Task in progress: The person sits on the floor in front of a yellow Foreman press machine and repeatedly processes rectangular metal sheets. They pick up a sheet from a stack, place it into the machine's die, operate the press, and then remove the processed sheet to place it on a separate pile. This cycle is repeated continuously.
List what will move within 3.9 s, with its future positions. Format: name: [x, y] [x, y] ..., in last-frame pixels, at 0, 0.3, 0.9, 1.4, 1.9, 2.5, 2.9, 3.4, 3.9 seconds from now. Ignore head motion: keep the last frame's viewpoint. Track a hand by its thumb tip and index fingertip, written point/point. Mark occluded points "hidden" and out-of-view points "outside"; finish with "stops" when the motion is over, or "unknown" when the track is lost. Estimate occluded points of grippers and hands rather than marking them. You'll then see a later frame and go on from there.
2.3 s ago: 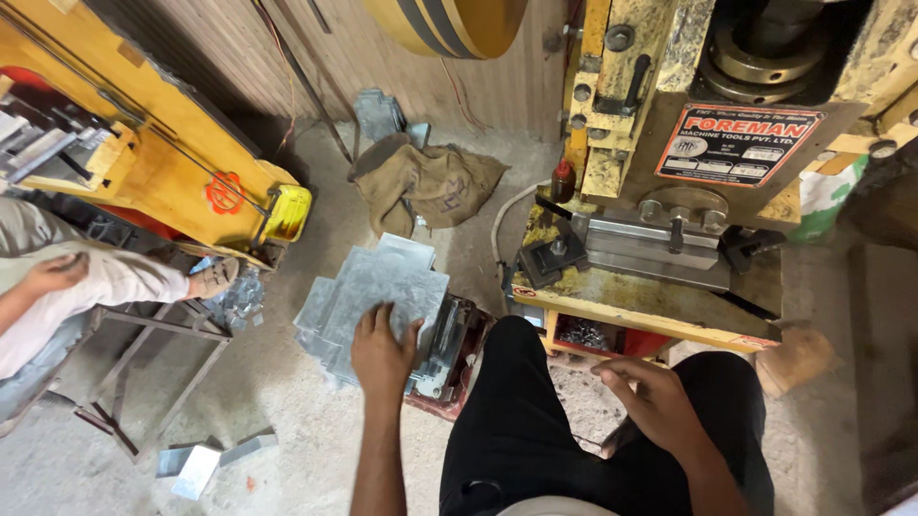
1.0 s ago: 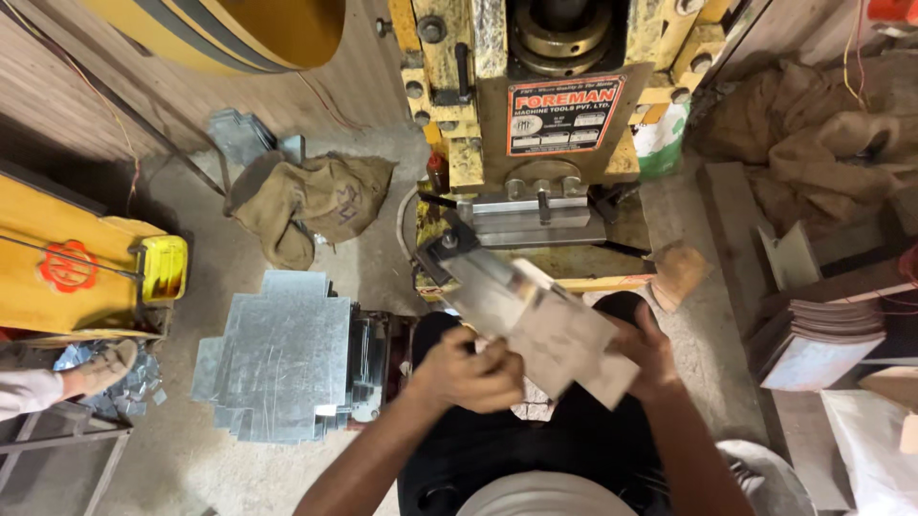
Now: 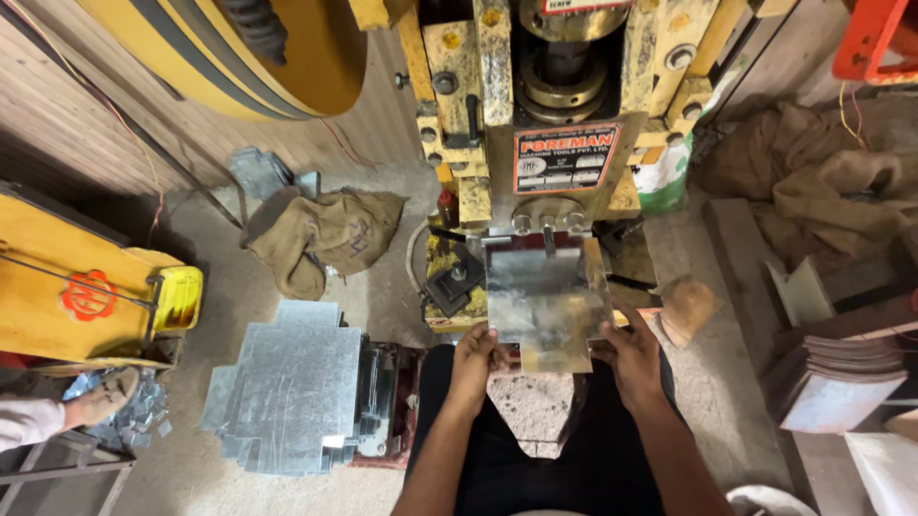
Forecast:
notched galvanized metal sheet: [546, 305] [550, 299] [550, 283] [557, 283] [556, 287] [546, 286] [560, 262] [564, 284] [547, 283]
left hand: [491, 328]/[501, 331] [483, 317]/[501, 320] [475, 308]/[514, 313] [538, 329]/[522, 299] [505, 323]/[503, 314] [484, 321]/[500, 320] [467, 308]/[501, 308] [513, 323]/[536, 321] [507, 322]/[500, 299]
right hand: [603, 327]/[610, 300] [626, 304]/[610, 292] [623, 264]/[608, 261] [574, 416]/[554, 416] [612, 329]/[616, 299] [618, 303]/[601, 306] [651, 270]/[628, 278] [591, 318]/[603, 304] [559, 321]/[549, 326]

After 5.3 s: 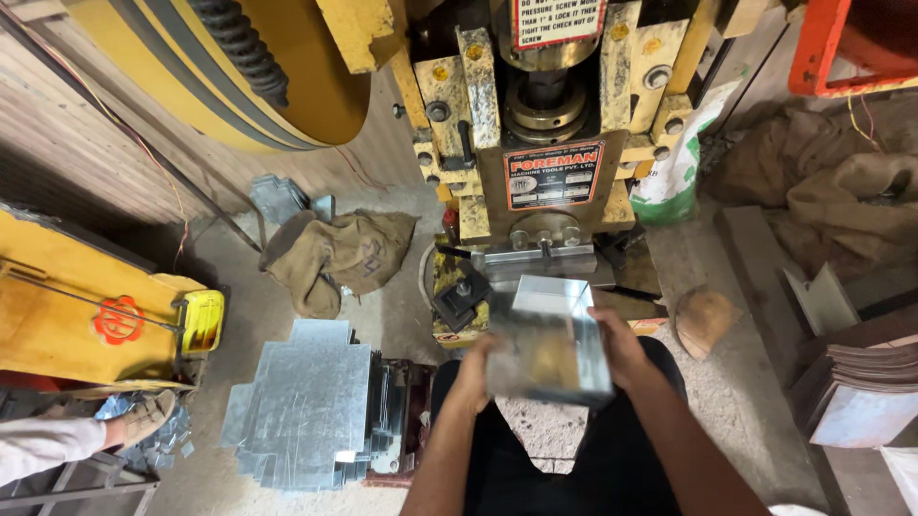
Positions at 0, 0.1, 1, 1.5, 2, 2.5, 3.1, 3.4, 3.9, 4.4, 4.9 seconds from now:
notched galvanized metal sheet: [546, 344] [537, 319] [542, 280] [544, 283] [549, 282] [552, 314] [491, 355] [411, 396] hidden hidden hidden
notched galvanized metal sheet: [308, 400] [308, 400] [308, 400] [308, 400] [308, 400] [308, 400] [308, 400] [308, 400] [308, 400] [301, 403] [526, 373]
left hand: [494, 339]/[513, 343] [452, 317]/[496, 323] [493, 325]/[485, 301] [496, 322]/[489, 299] [505, 309]/[479, 312] [503, 348]/[498, 326] [443, 371]/[442, 380] [386, 406]/[383, 425] [364, 425]/[337, 401] [314, 426]/[306, 412] [460, 373]/[467, 367]
right hand: [597, 310]/[581, 291] [593, 308]/[590, 287] [580, 316]/[603, 290] [579, 315]/[602, 288] [578, 308]/[608, 277] [613, 322]/[616, 313] [545, 378]/[557, 348] [464, 429]/[461, 379] [468, 422]/[460, 412] [517, 392]/[509, 389] [624, 385]/[582, 386]

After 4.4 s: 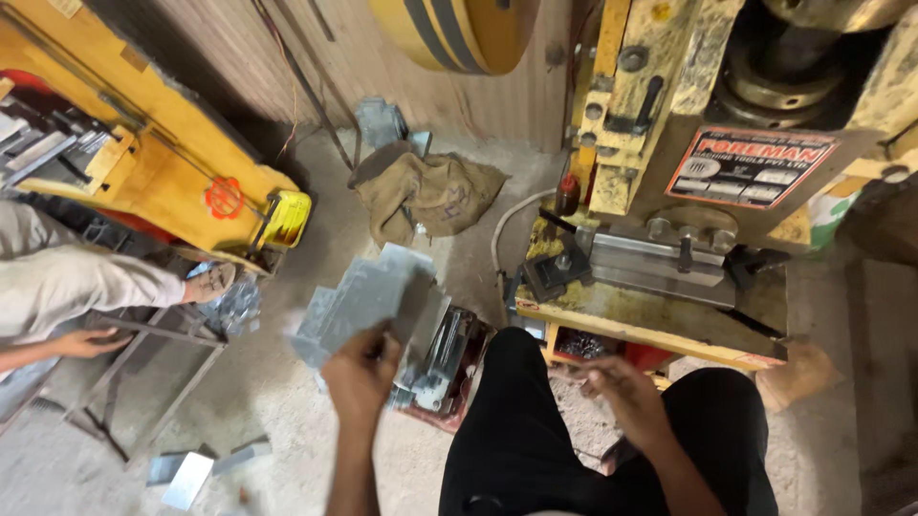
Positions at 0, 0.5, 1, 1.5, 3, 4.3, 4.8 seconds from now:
notched galvanized metal sheet: [384, 308] [610, 360] [648, 330] [654, 314] [683, 313] [652, 301] [679, 289]
left hand: [392, 334]/[387, 319] [542, 335]/[549, 332] [587, 340]/[586, 322] [591, 318]/[590, 301] [640, 341]/[629, 314] [563, 302]/[596, 324] [604, 310]/[623, 299]
right hand: [594, 374]/[583, 368] [725, 412]/[668, 394] [710, 392]/[707, 377] [726, 361]/[735, 341] [653, 464]/[624, 462] [750, 334]/[718, 333] [747, 314]/[741, 307]

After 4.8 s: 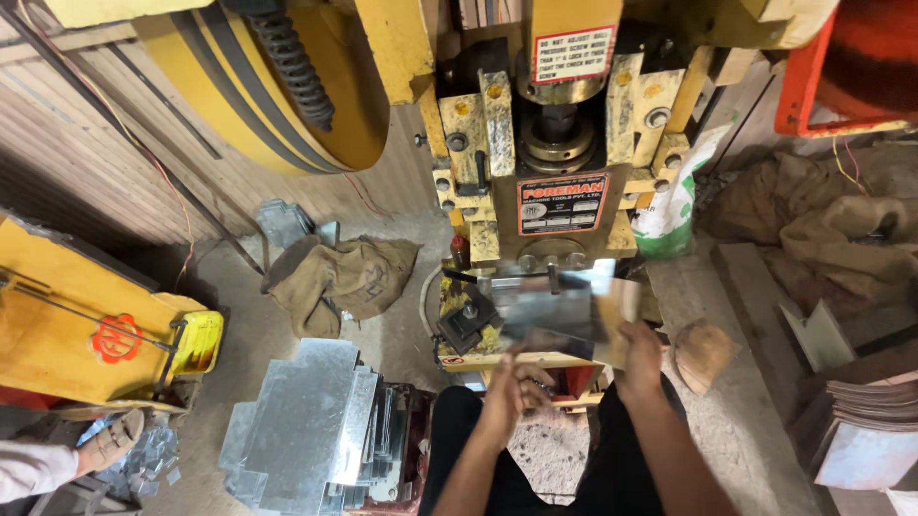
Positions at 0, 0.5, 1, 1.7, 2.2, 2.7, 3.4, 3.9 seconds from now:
notched galvanized metal sheet: [565, 317] [551, 322] [548, 321] [553, 297] [560, 348] [549, 308] stops
left hand: [504, 355]/[523, 339] [506, 362]/[507, 350] [527, 390]/[540, 393] [560, 317]/[565, 338] [477, 336]/[512, 340] [514, 343]/[493, 313] [514, 335]/[489, 327] [518, 335]/[494, 304]
right hand: [624, 321]/[618, 316] [565, 361]/[556, 368] [562, 357]/[556, 363] [623, 360]/[591, 370] [617, 327]/[611, 307] [578, 339]/[600, 302] [579, 336]/[598, 311] [583, 320]/[597, 299]

